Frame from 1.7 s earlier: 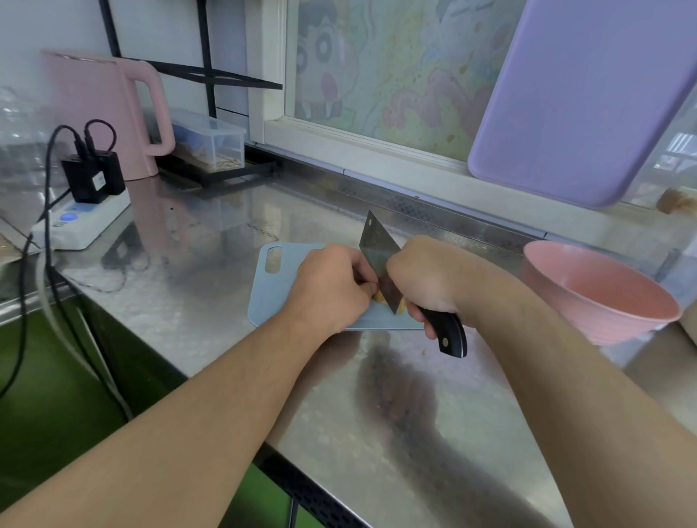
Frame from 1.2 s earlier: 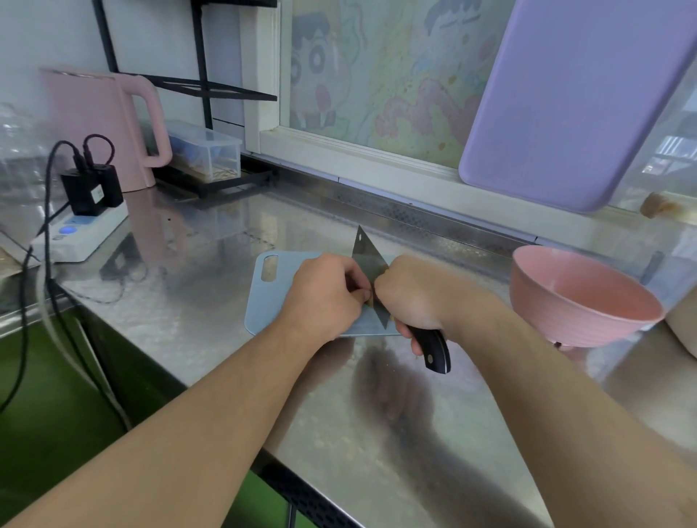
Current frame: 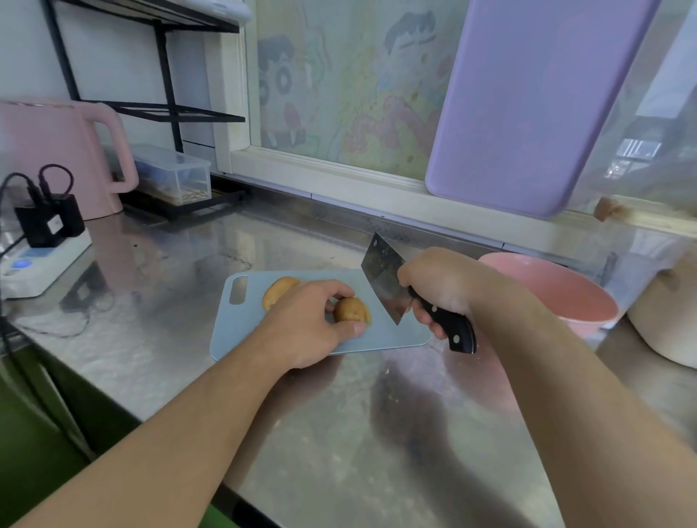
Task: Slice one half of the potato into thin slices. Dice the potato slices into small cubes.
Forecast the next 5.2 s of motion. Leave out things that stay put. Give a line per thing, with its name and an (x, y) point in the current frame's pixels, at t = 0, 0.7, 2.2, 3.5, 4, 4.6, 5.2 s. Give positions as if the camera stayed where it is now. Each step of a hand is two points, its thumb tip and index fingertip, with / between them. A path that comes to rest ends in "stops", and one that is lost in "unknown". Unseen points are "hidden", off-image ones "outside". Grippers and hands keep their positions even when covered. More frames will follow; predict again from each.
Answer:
cleaver with black handle: (389, 278) (392, 275) (411, 268) (410, 280) (401, 283) (403, 291) (399, 289)
sliced potato half: (350, 311) (349, 313) (354, 281) (390, 317) stops
left hand: (362, 319)/(356, 288) (341, 311)/(350, 291) (375, 282)/(371, 271) (383, 302)/(388, 301) (386, 307)/(387, 305) (386, 306)/(385, 311) (388, 306)/(387, 311)
right hand: (414, 286)/(413, 306) (415, 283)/(416, 304) (438, 285)/(429, 301) (439, 295)/(430, 312) (430, 299)/(423, 318) (431, 300)/(425, 322) (424, 312)/(418, 327)

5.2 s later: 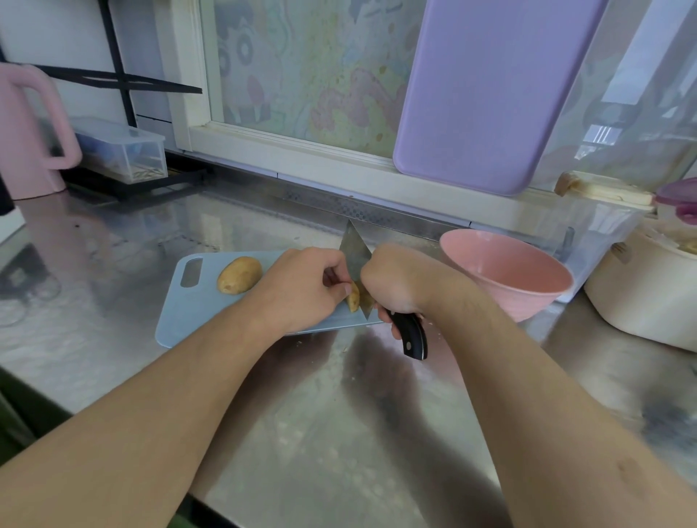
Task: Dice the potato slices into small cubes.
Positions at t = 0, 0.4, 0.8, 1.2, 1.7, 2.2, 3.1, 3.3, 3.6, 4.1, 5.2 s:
right hand: (383, 288)/(376, 303) (376, 283)/(374, 302) (382, 271)/(385, 295) (390, 262)/(389, 284) (381, 271)/(383, 294) (384, 272)/(385, 300) (373, 284)/(368, 303) (374, 284)/(372, 303) (380, 274)/(380, 298) (383, 264)/(382, 285) (379, 277)/(381, 299)

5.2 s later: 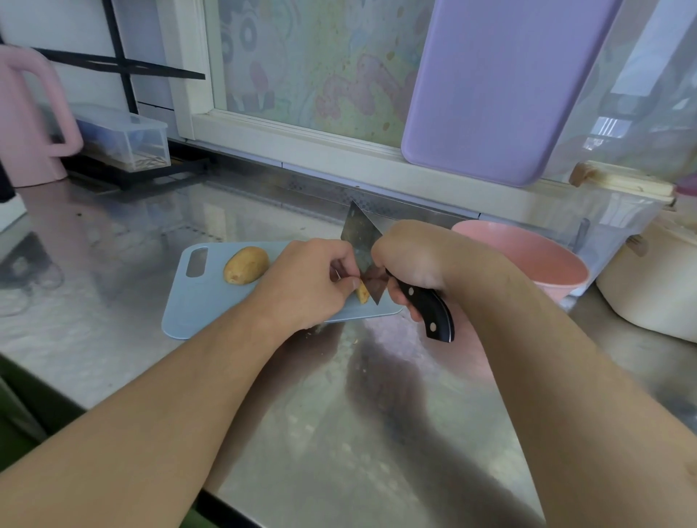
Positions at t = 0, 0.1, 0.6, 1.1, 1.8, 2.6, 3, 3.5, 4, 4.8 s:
cleaver with black handle: (365, 250) (365, 251) (369, 260) (365, 264) (360, 258) (388, 245) (401, 241) (391, 253) (387, 255) (383, 259)
left hand: (353, 278)/(355, 282) (355, 278)/(355, 283) (352, 277)/(355, 284) (353, 276)/(357, 282) (357, 282)/(357, 283) (361, 282)/(360, 278) (388, 285)/(351, 255) (355, 289)/(361, 268) (365, 282)/(367, 265) (362, 279)/(364, 272)
right hand: (390, 268)/(393, 290) (391, 271)/(392, 293) (392, 273)/(391, 295) (382, 274)/(387, 294) (381, 280)/(376, 292) (410, 254)/(413, 271) (423, 269)/(417, 284) (419, 273)/(415, 283) (420, 273)/(414, 287) (416, 277)/(406, 294)

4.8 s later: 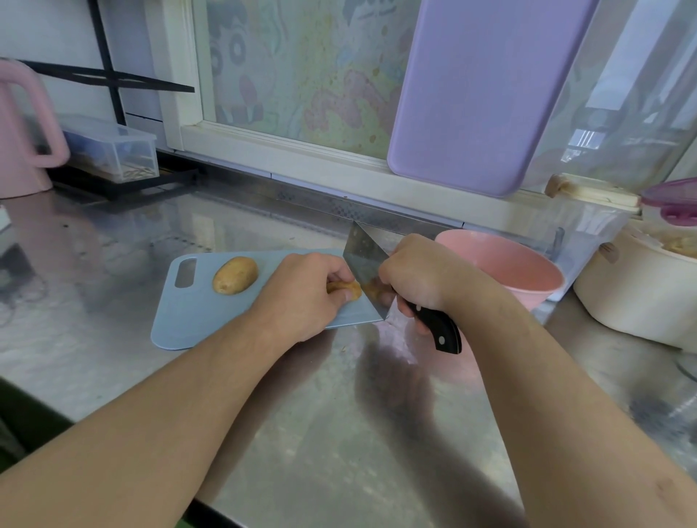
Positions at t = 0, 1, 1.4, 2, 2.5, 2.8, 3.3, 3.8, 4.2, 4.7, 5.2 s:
cleaver with black handle: (370, 268) (364, 264) (358, 269) (362, 261) (357, 270) (362, 253) (359, 271) (360, 255) (359, 264) stops
right hand: (402, 285)/(392, 302) (397, 285)/(389, 300) (392, 288)/(386, 302) (397, 282)/(394, 302) (388, 287)/(383, 305) (399, 277)/(389, 290) (391, 290)/(387, 307) (391, 275)/(387, 290) (397, 293)/(388, 309) (391, 286)/(383, 303) (394, 285)/(387, 305)

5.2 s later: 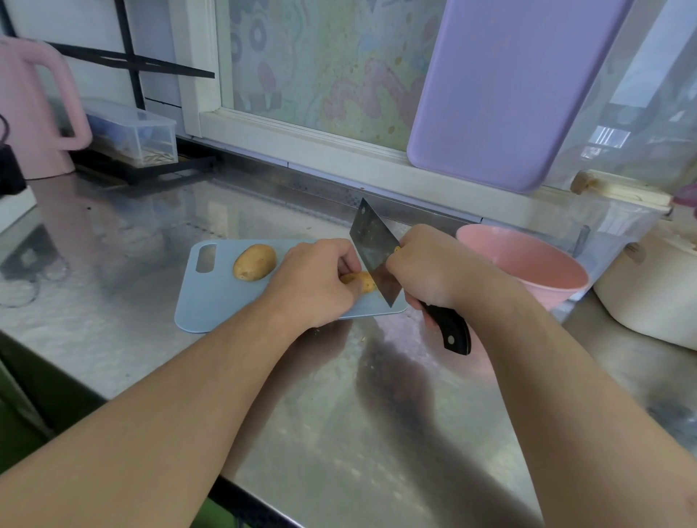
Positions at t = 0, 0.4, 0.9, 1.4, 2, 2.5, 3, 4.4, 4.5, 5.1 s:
cleaver with black handle: (377, 251) (377, 251) (376, 263) (378, 246) (371, 263) (375, 250) (367, 261) (366, 268) (363, 265) (368, 250)
right hand: (415, 277)/(408, 297) (414, 275)/(407, 292) (405, 280)/(403, 297) (406, 270)/(401, 287) (404, 285)/(400, 303) (413, 280)/(404, 298) (404, 282)/(394, 300) (403, 287)/(397, 307) (400, 288)/(392, 304) (387, 263)/(389, 278)

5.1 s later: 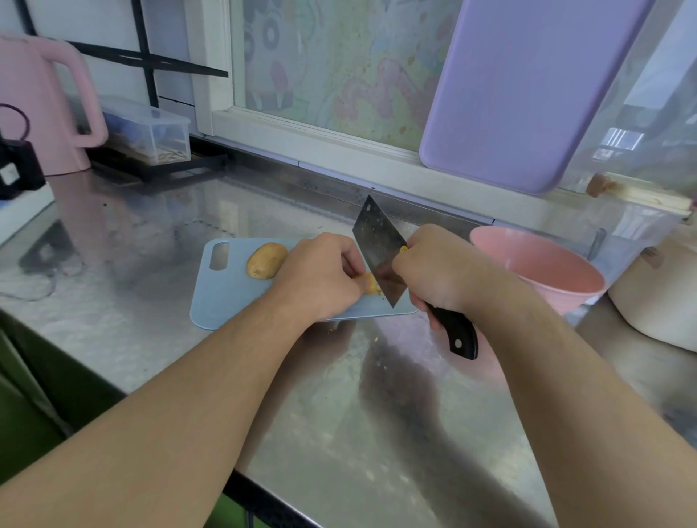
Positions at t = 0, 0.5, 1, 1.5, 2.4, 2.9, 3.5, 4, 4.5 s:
cleaver with black handle: (382, 250) (380, 264) (372, 258) (378, 247) (374, 258) (372, 260) (375, 252) (374, 258) (369, 259)
right hand: (401, 263)/(403, 279) (417, 284)/(413, 306) (397, 274)/(394, 287) (397, 261)/(401, 277) (412, 282)/(404, 299) (405, 288)/(400, 302) (417, 287)/(408, 304) (412, 290)/(403, 309) (400, 284)/(396, 297)

